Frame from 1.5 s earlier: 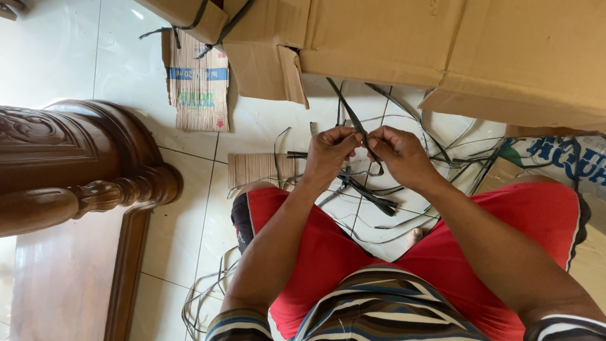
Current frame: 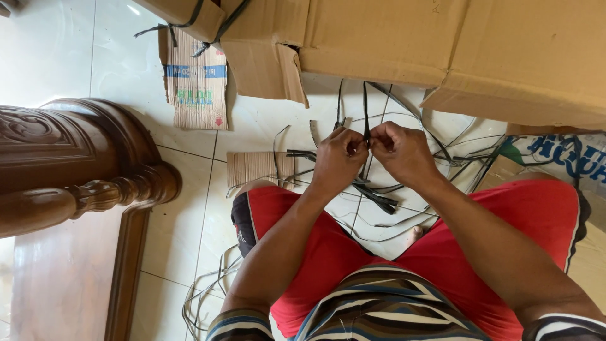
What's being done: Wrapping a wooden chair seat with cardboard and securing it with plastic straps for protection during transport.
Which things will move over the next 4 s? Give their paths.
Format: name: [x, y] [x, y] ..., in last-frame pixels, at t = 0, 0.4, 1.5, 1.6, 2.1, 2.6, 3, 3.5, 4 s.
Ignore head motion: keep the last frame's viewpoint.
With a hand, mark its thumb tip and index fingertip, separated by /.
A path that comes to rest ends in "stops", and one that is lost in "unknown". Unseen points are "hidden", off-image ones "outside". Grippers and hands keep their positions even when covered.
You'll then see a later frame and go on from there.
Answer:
black plastic strap: [366, 135] [367, 135] [365, 136] [365, 136] [358, 118] [377, 127] [452, 120] [510, 46] [481, 2]
left hand: [361, 143]/[362, 142] [361, 138]/[364, 140] [358, 142]/[362, 143] [358, 142]/[362, 142] [332, 129]/[336, 127] [302, 121]/[301, 123] [303, 116]/[290, 141] [330, 150]/[326, 160] [353, 165]/[335, 173]
right hand: [374, 141]/[372, 138] [375, 138]/[372, 137] [370, 141]/[369, 139] [371, 141]/[370, 138] [386, 131]/[385, 126] [454, 148]/[436, 159] outside outside outside

